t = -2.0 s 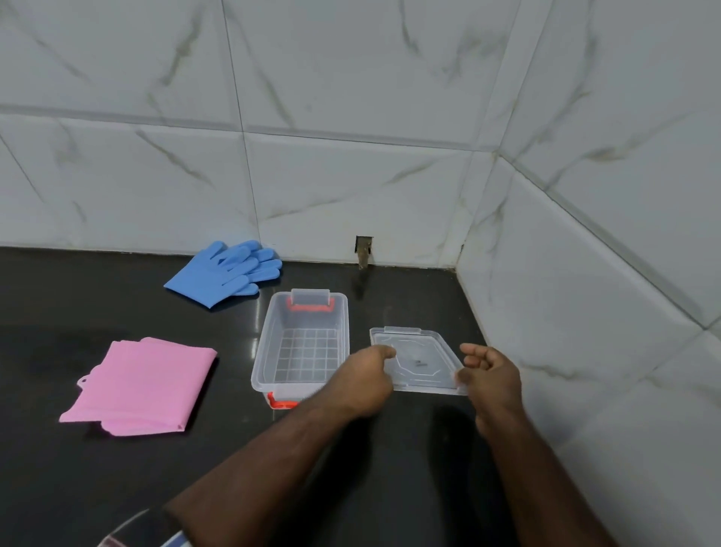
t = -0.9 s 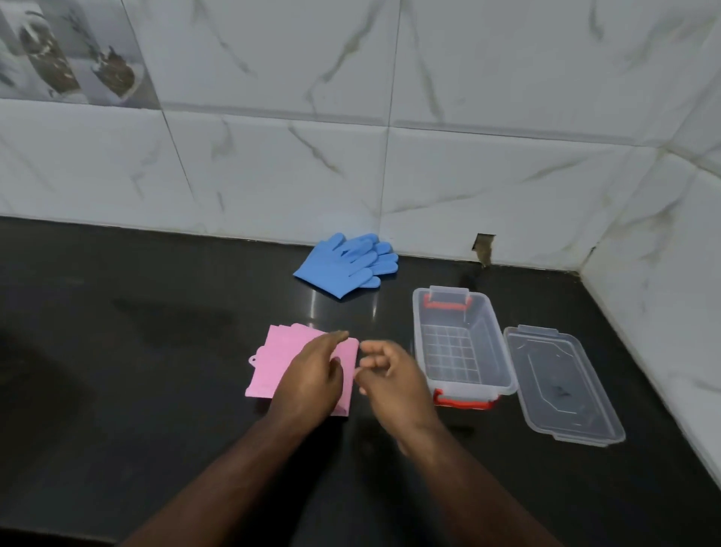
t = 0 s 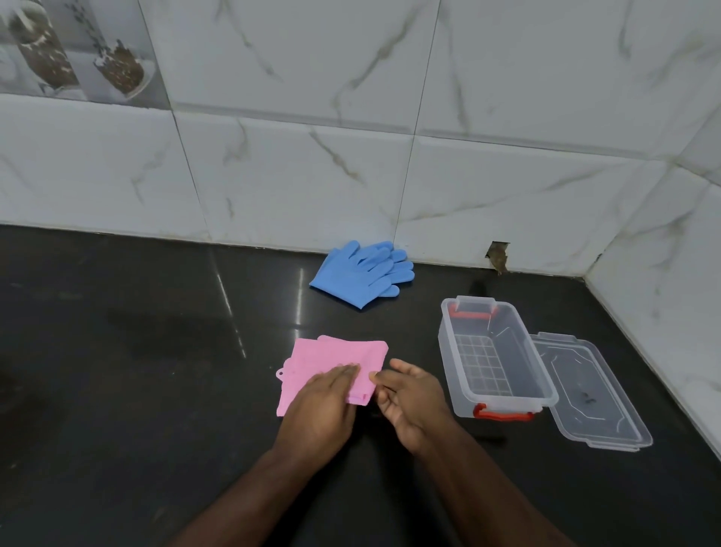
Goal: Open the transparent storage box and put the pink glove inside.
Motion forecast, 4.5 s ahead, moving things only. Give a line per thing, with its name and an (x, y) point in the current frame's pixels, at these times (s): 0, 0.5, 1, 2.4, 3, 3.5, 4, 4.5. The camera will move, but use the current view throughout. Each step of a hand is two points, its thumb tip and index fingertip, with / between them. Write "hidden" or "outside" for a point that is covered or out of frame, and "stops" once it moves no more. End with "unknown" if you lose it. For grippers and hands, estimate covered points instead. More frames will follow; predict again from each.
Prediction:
transparent storage box with red handles: (493, 359) (493, 359) (493, 359) (493, 359) (486, 366) (485, 367) (483, 368) (478, 368)
pink rubber gloves: (330, 367) (377, 342) (399, 357) (465, 357) (464, 371) (468, 378) stops
left hand: (351, 396)/(358, 369) (366, 313)/(366, 301) (397, 322)/(396, 318) (475, 329)/(472, 321) (465, 350)/(459, 337) (458, 362)/(463, 343) (483, 379)/(474, 345) (491, 386)/(476, 348)
right hand: (369, 382)/(384, 364) (422, 299)/(421, 282) (429, 332)/(439, 302) (491, 337)/(490, 322) (490, 340)/(481, 327) (505, 379)/(482, 335) (506, 383)/(489, 344) (503, 397)/(483, 338)

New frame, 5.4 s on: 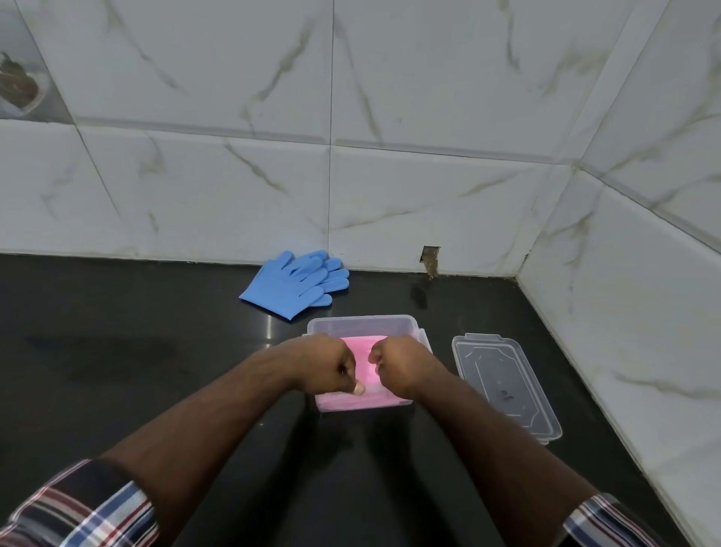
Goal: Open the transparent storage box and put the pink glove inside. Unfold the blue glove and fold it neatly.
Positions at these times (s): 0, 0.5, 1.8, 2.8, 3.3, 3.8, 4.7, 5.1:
transparent storage box with red handles: (365, 361) (392, 373) (481, 364) stops
pink rubber gloves: (364, 367) (384, 380) (471, 370) stops
blue rubber glove: (285, 285) (285, 285) (285, 285) (301, 293) (271, 236) (321, 259) (333, 294) (315, 401)
left hand: (361, 387)/(352, 384) (359, 365)/(376, 361) (292, 314)/(297, 311) (293, 263)/(291, 268) (251, 189)/(259, 200) (262, 158)/(278, 168) (292, 221)/(291, 240) (240, 349)/(238, 346)
right hand: (382, 369)/(369, 356) (397, 385)/(404, 374) (332, 313)/(330, 320) (313, 245)/(309, 247) (341, 228)/(340, 222) (333, 193)/(338, 203) (380, 340)/(384, 343) (390, 368)/(385, 356)

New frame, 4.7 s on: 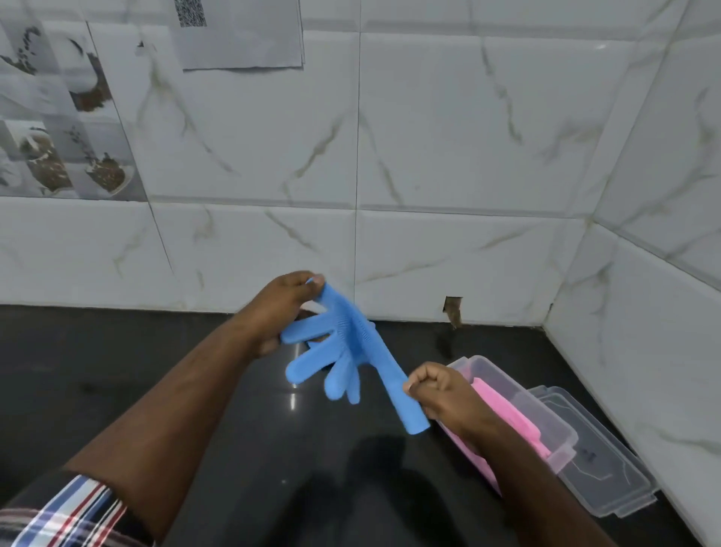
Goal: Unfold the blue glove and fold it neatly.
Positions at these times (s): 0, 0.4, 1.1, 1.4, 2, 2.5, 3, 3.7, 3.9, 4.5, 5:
blue rubber glove: (358, 344) (341, 453) (342, 454) (343, 474) (347, 498) stops
blue rubber glove: (335, 332) (335, 332) (335, 332) (335, 332) (335, 332) (335, 332) (335, 320) (308, 329) (297, 335) (291, 333) (341, 337)
left hand: (323, 279)/(322, 295) (272, 396)/(271, 393) (288, 489)/(299, 495) (301, 511)/(301, 503) (312, 459)/(309, 468) (332, 382)/(336, 382) (338, 348)/(337, 339) (272, 337)/(277, 340) (255, 349)/(243, 353) (281, 374)/(280, 348) (300, 326)/(299, 337)
right hand: (404, 389)/(408, 393) (414, 419)/(409, 406) (415, 499)/(405, 496) (402, 511)/(399, 503) (381, 466)/(379, 472) (361, 389)/(362, 385) (365, 339)/(366, 344) (349, 345)/(347, 338) (347, 357)/(343, 348) (340, 324)/(336, 326) (385, 294)/(382, 293)

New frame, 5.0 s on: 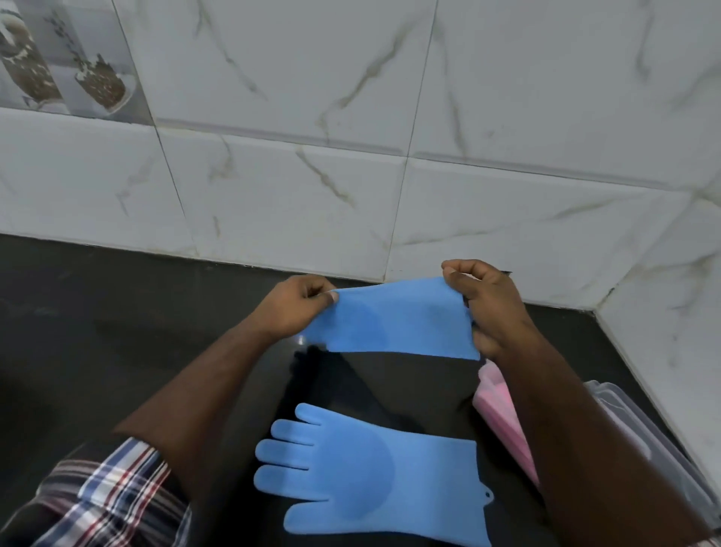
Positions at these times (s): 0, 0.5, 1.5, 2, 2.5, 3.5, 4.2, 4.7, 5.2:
blue rubber glove: (389, 319) (371, 372) (372, 475) (368, 483) (376, 480) (387, 471) stops
left hand: (334, 296)/(332, 308) (363, 322)/(357, 331) (333, 389)/(325, 401) (291, 435)/(287, 427) (303, 409)/(296, 411) (311, 391)/(303, 400) (356, 438)/(365, 410) (372, 461)/(369, 414) (369, 463)/(365, 411)
right hand: (444, 271)/(440, 269) (463, 371)/(461, 346) (480, 526)/(471, 507) (467, 457)/(460, 424) (467, 456)/(469, 459) (480, 438)/(480, 438) (438, 459)/(433, 437) (424, 476)/(426, 432) (450, 469)/(456, 434)

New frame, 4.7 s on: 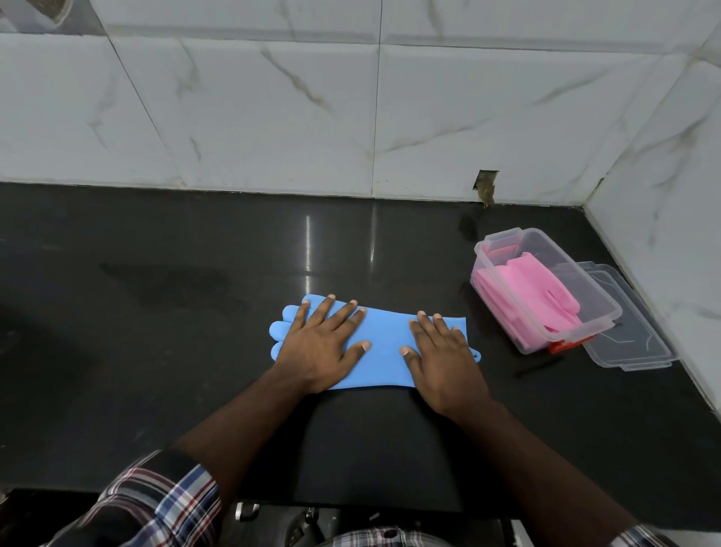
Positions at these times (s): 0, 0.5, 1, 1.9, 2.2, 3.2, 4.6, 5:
blue rubber glove: (381, 352) (381, 352) (396, 353) (400, 348) (398, 345) (334, 372) (335, 373) (318, 374)
blue rubber glove: (381, 346) (381, 346) (396, 348) (400, 343) (398, 340) (345, 312) (326, 332) (314, 338)
left hand: (364, 340)/(361, 307) (361, 341)/(357, 304) (388, 365)/(380, 310) (388, 368)/(380, 309) (383, 375)/(378, 307) (370, 369)/(360, 310) (297, 318)/(288, 331) (291, 325)/(293, 337)
right hand: (409, 347)/(414, 318) (434, 343)/(441, 317) (455, 341)/(469, 351) (461, 373)/(461, 310) (467, 359)/(463, 294) (329, 334)/(331, 256) (360, 327)/(367, 299) (340, 339)/(361, 305)

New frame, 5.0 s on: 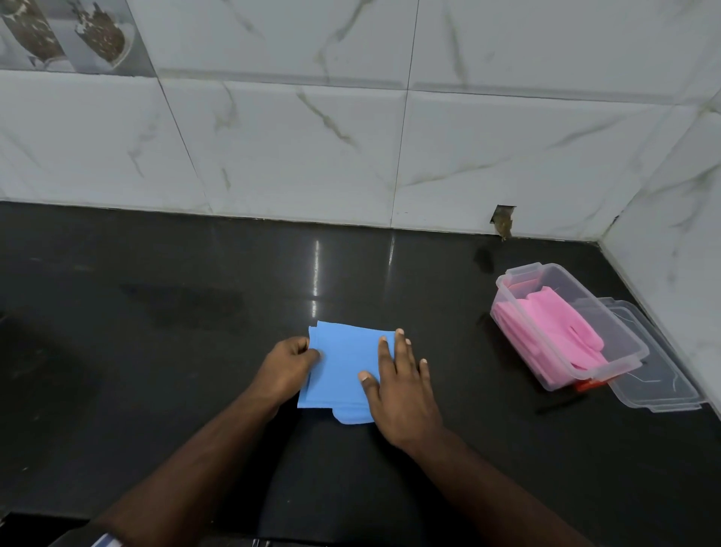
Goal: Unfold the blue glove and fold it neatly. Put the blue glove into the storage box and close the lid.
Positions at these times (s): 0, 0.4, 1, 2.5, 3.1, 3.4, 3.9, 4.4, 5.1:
transparent storage box with red handles: (567, 326) (567, 326) (567, 326) (567, 326) (565, 328) (509, 325) (470, 326) stops
pink rubber gloves: (554, 332) (554, 332) (554, 332) (554, 332) (559, 332) (501, 330) (464, 327) stops
blue rubber glove: (349, 406) (348, 405) (370, 395) (370, 395) (370, 395) (370, 395) (370, 395) (359, 398) (342, 320)
blue rubber glove: (341, 368) (338, 367) (362, 371) (362, 371) (362, 371) (362, 371) (362, 371) (360, 385) (345, 314)
left hand: (315, 353)/(316, 365) (323, 348)/(318, 363) (328, 360)/(339, 324) (353, 354)/(353, 317) (540, 356)/(527, 336) (477, 325)/(475, 317) (380, 326)/(384, 309) (386, 359)/(390, 318) (327, 334)/(345, 319)
right hand: (365, 370)/(385, 335) (360, 366)/(377, 334) (355, 370)/(364, 337) (375, 359)/(381, 325) (597, 322)/(608, 304) (538, 329)/(545, 312) (428, 337)/(418, 338) (384, 382)/(398, 376) (366, 331)/(370, 316)

